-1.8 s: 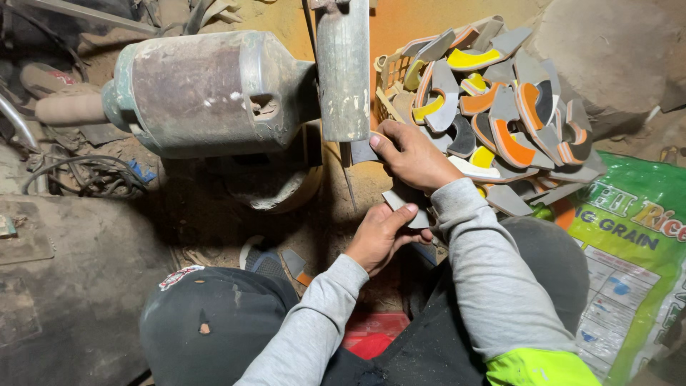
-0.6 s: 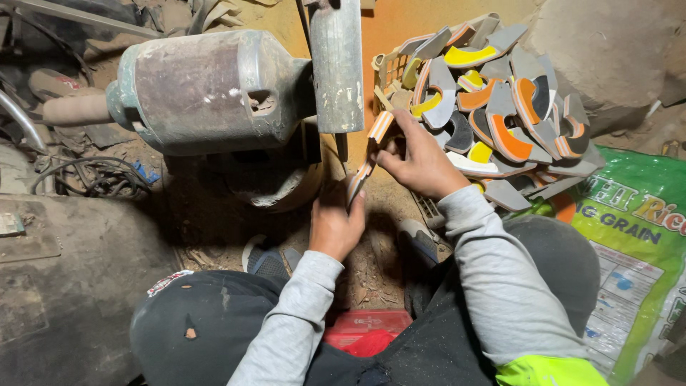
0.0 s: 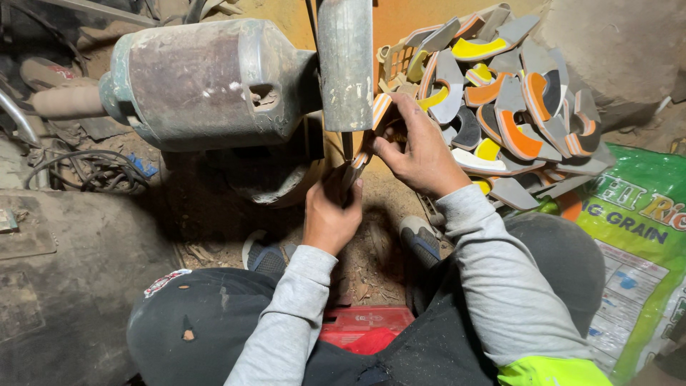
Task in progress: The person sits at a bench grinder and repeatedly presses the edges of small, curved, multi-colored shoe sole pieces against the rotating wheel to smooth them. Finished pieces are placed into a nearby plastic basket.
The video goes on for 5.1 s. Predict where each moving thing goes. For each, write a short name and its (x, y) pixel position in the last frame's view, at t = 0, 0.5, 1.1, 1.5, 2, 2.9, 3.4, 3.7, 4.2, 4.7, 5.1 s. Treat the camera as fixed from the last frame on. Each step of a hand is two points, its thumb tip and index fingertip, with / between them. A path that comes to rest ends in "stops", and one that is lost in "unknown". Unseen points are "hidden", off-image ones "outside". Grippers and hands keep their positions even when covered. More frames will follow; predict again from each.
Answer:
curved gray and black sole piece with orange-striped edge: (363, 152) (362, 150) (357, 153) (350, 163) (338, 180) (366, 161) (363, 152) (363, 152) (353, 160) (343, 175) (340, 184)
left hand: (358, 182)/(353, 172) (357, 181)/(351, 173) (349, 186)/(343, 173) (326, 207)/(324, 194) (309, 208)/(313, 206) (360, 197)/(356, 183) (360, 187)/(355, 179) (358, 185)/(354, 175) (337, 199)/(338, 185) (315, 204)/(315, 202) (316, 210)/(313, 211)
right hand: (378, 144)/(387, 99) (374, 142)/(383, 95) (368, 145)/(377, 105) (359, 153)/(371, 122) (354, 173)/(371, 156) (376, 155)/(388, 118) (373, 144)/(385, 104) (371, 141)/(385, 103) (364, 146)/(378, 115) (355, 165)/(372, 142) (350, 179)/(369, 162)

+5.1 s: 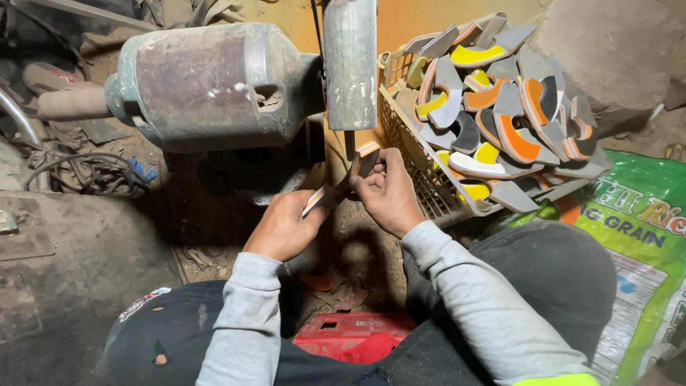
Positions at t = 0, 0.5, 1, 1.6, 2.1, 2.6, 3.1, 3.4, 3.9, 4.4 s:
curved gray and black sole piece with orange-striped edge: (343, 184) (366, 157) (356, 163) (342, 181) (349, 179) (363, 157) (352, 166) (341, 182) (343, 182) (358, 179)
left hand: (319, 209)/(316, 211) (349, 197)/(344, 182) (332, 200)/(333, 183) (316, 203)/(316, 205) (321, 215)/(320, 203) (349, 197)/(347, 179) (333, 200)/(330, 188) (316, 203)/(316, 205) (316, 219)/(311, 191) (342, 206)/(334, 201)
right hand: (353, 180)/(371, 163) (378, 153)/(393, 119) (365, 150)/(380, 114) (356, 170)/(373, 146) (364, 181)/(378, 158) (372, 151)/(386, 107) (362, 153)/(378, 113) (356, 171)/(374, 140) (368, 189)/(371, 159) (383, 165)/(390, 139)

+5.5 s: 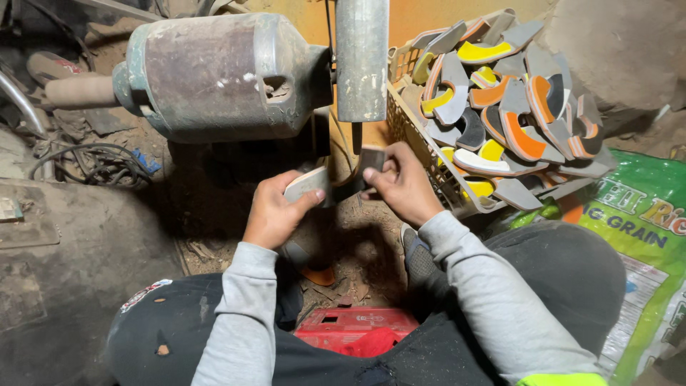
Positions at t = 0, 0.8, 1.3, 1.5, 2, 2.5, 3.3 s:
curved gray and black sole piece with orange-striped edge: (343, 189) (358, 172) (346, 166) (340, 178) (346, 179) (357, 164) (357, 160)
left hand: (321, 192)/(316, 185) (333, 174)/(334, 167) (322, 163)/(316, 153) (316, 169)/(309, 161) (324, 185)/(318, 174) (331, 164)/(335, 158) (334, 156)/(340, 154)
right hand: (367, 172)/(376, 158) (392, 140)/(394, 132) (380, 140)/(381, 131) (370, 157)/(372, 148) (385, 171)/(386, 156) (388, 123)/(397, 128) (388, 113)/(392, 116)

